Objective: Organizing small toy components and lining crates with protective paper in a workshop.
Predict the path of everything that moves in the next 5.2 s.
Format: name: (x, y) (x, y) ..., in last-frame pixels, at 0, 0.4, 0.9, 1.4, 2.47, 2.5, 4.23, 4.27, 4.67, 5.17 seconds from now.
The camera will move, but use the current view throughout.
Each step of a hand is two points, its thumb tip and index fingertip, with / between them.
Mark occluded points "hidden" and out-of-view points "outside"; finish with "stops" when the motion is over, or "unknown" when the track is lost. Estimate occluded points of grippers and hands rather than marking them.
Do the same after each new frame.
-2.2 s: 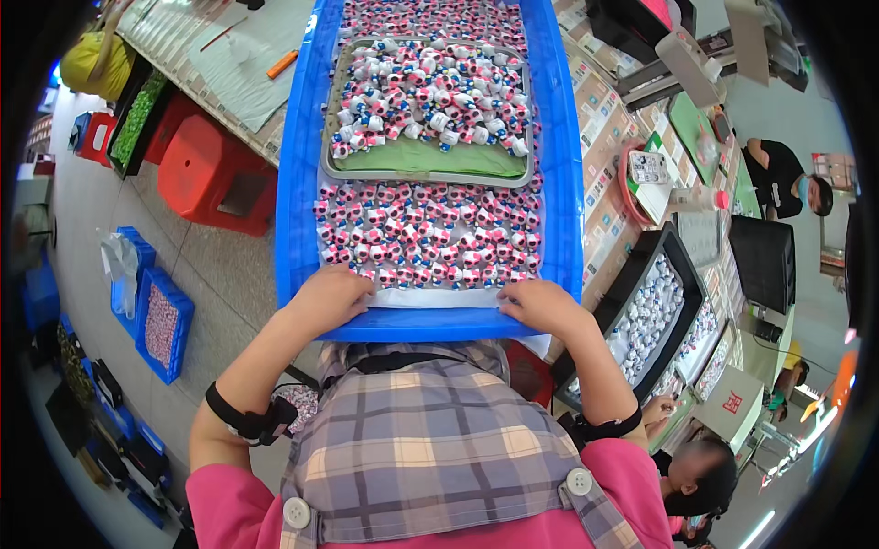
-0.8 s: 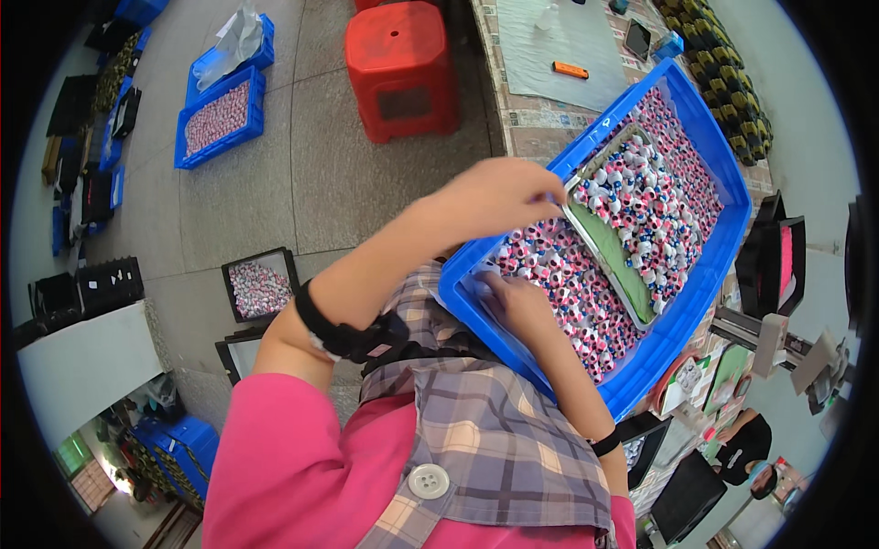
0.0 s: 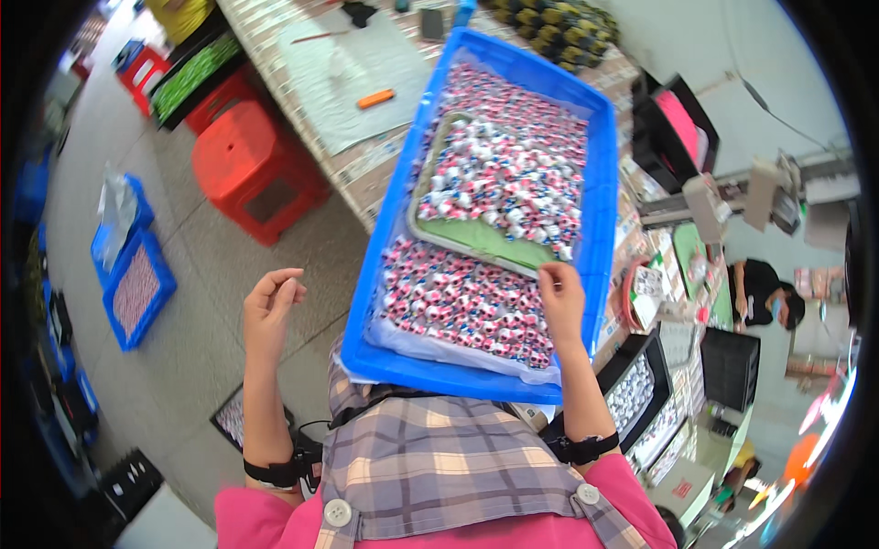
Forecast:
metal tray of small toy parts with green liner: (500, 195) (503, 198) (500, 197) (579, 219) (630, 318) (627, 318) (584, 316) (583, 314) (576, 303) (577, 313)
left hand: (295, 284)/(303, 275) (464, 174)/(443, 152) (449, 145)/(430, 142) (507, 105)/(508, 103) (656, 240)/(631, 244) (653, 238)/(627, 242) (600, 250)/(581, 236) (599, 249)/(580, 235) (603, 238)/(581, 225) (603, 244)/(580, 238)
right hand: (543, 273)/(545, 270) (571, 244)/(579, 237) (571, 234)/(580, 238) (631, 279)/(638, 283) (627, 383)/(621, 378) (623, 382)/(618, 378) (551, 373)/(562, 381) (549, 372)/(559, 380) (536, 359)/(548, 365) (530, 370)/(543, 373)

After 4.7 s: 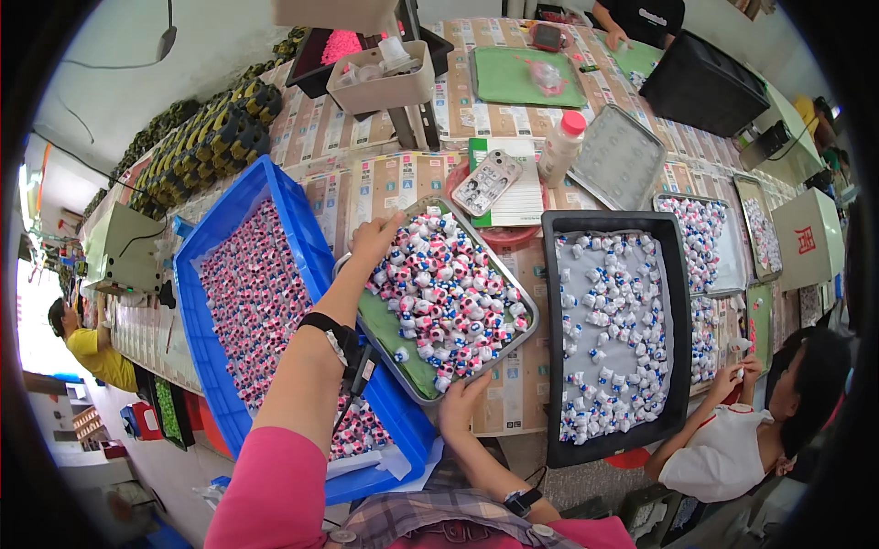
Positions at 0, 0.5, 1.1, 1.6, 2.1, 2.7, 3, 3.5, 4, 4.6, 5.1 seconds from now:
metal tray of small toy parts with green liner: (442, 298) (452, 306) (456, 299) (452, 295) (458, 289) (441, 292) stops
blue paper-lined crate filled with pink toy parts: (272, 318) (272, 318) (272, 318) (272, 318) (272, 318) (297, 350) (331, 319) (311, 338) (281, 378) (303, 358) (313, 344)
left hand: (400, 218)/(389, 225) (405, 224)/(399, 236) (397, 223)/(392, 240) (386, 219)/(372, 218) (198, 369)/(195, 356) (244, 473)/(253, 464) (311, 504)/(319, 499) (339, 481)/(358, 467) (276, 493)/(293, 483) (281, 493)/(287, 490) (296, 489)/(307, 487)
right hand: (462, 381)/(491, 365) (477, 388)/(499, 372) (492, 375)/(514, 359) (494, 368)/(511, 355) (500, 359)/(517, 348) (472, 358)/(476, 360) (406, 369)/(418, 347) (398, 373)/(396, 350) (340, 462)/(353, 442) (251, 187)/(255, 164) (270, 189)/(272, 178)

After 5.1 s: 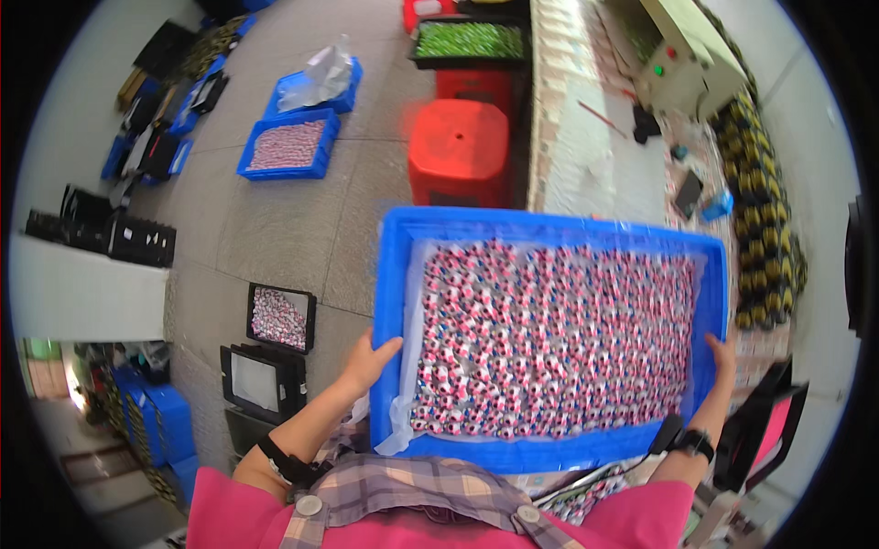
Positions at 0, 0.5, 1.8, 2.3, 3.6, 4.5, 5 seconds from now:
blue paper-lined crate filled with pink toy parts: (556, 340) (543, 331) (510, 274) (510, 279) (511, 304) (541, 282) (546, 285)
left hand: (400, 341)/(395, 332) (406, 316)/(398, 307) (410, 373)/(387, 362) (403, 337)/(383, 329) (451, 441)/(416, 473) (523, 377)/(521, 376) (537, 372)/(535, 373)
right hand: (709, 338)/(715, 333) (725, 264)/(726, 254) (637, 243)/(633, 239) (628, 263)/(623, 256) (630, 303)/(628, 297) (625, 325)/(620, 314) (624, 324)/(621, 313)

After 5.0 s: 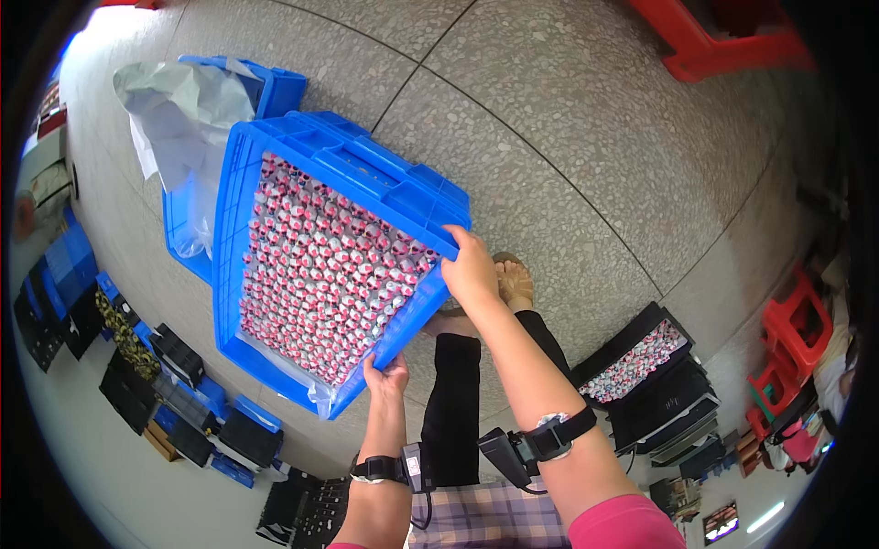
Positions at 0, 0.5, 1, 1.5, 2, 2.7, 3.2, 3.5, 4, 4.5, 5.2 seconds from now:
blue paper-lined crate filled with pink toy parts: (330, 268) (327, 261) (300, 320) (302, 332) (297, 334) (280, 346) stops
left hand: (370, 352)/(378, 344) (384, 388)/(405, 380) (455, 473)/(450, 464) (425, 485)/(424, 481) (421, 486)/(419, 482) (422, 477)/(421, 473) (408, 491)/(417, 487) (324, 464)/(327, 465) (219, 420)/(222, 417) (146, 374)/(148, 371) (118, 331)/(120, 330)
right hand: (447, 258)/(448, 227) (478, 264)/(508, 224) (409, 411)/(408, 391) (339, 379)/(337, 367) (338, 375)/(333, 362) (318, 372)/(305, 350) (283, 438)/(286, 424) (241, 398)/(245, 389) (150, 357)/(152, 347) (96, 301)/(99, 296) (77, 270)/(78, 266)

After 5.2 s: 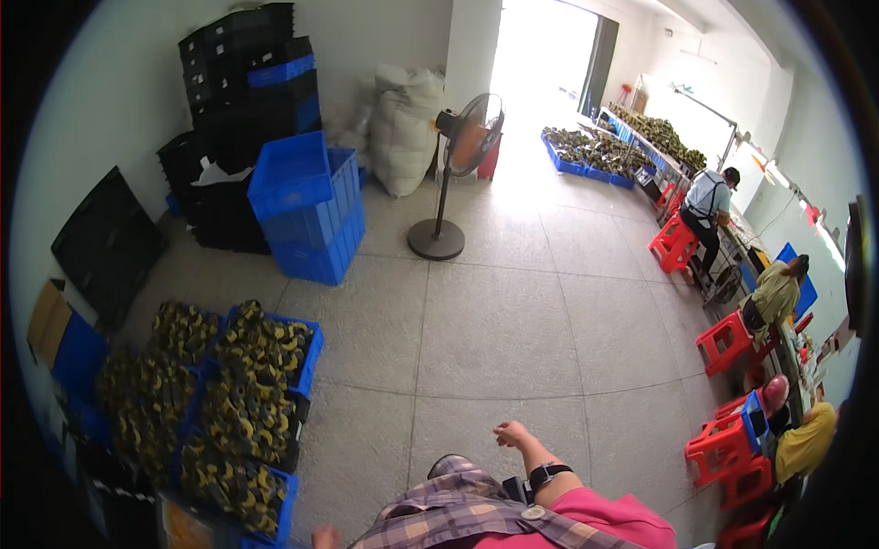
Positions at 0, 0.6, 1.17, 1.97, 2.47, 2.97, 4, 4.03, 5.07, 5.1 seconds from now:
empty blue plastic crate: (291, 174) (291, 174) (292, 180) (281, 186) (249, 231) (322, 467) hidden hidden hidden hidden
left hand: (314, 509)/(314, 508) (301, 454)/(308, 458) (265, 341)/(265, 349) (462, 324)/(465, 329) (495, 361)/(495, 368) (478, 462)/(475, 471) outside outside unknown
right hand: (492, 433)/(495, 435) (384, 247)/(384, 251) (330, 183)/(340, 182) (315, 179)/(317, 183) (293, 210)/(288, 212) (295, 373)/(285, 384) unknown

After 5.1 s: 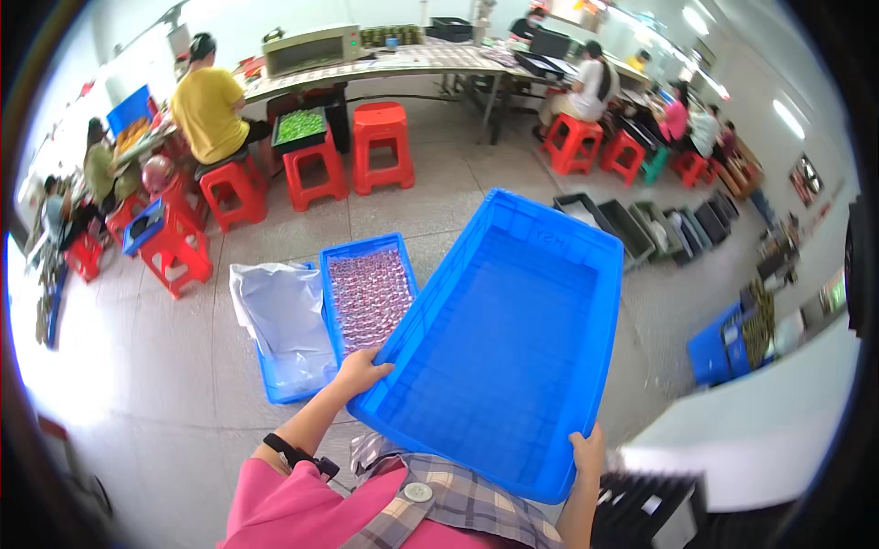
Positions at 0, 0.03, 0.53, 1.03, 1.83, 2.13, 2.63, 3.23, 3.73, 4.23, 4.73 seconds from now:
empty blue plastic crate: (497, 346) (505, 334) (502, 200) (485, 115) (463, 58) (457, 49) (450, 47) (438, 52) (438, 52) hidden hidden
left hand: (381, 373)/(376, 361) (395, 364)/(389, 353) (427, 261)/(417, 262) (435, 156)/(428, 160) (428, 86)/(424, 88) (427, 72)/(423, 75) (430, 64)/(424, 67) (427, 91)/(423, 97) (470, 201)/(472, 205) (423, 205)/(424, 209) (348, 236)/(351, 238)
right hand: (566, 441)/(571, 420) (578, 423)/(582, 403) (578, 257)/(571, 245) (549, 167)/(546, 160) (505, 85)/(503, 84) (495, 71)/(494, 70) (485, 66)/(483, 65) (462, 58)/(460, 57) (400, 81)/(396, 83) (337, 161)/(336, 163) (277, 226)/(277, 226)

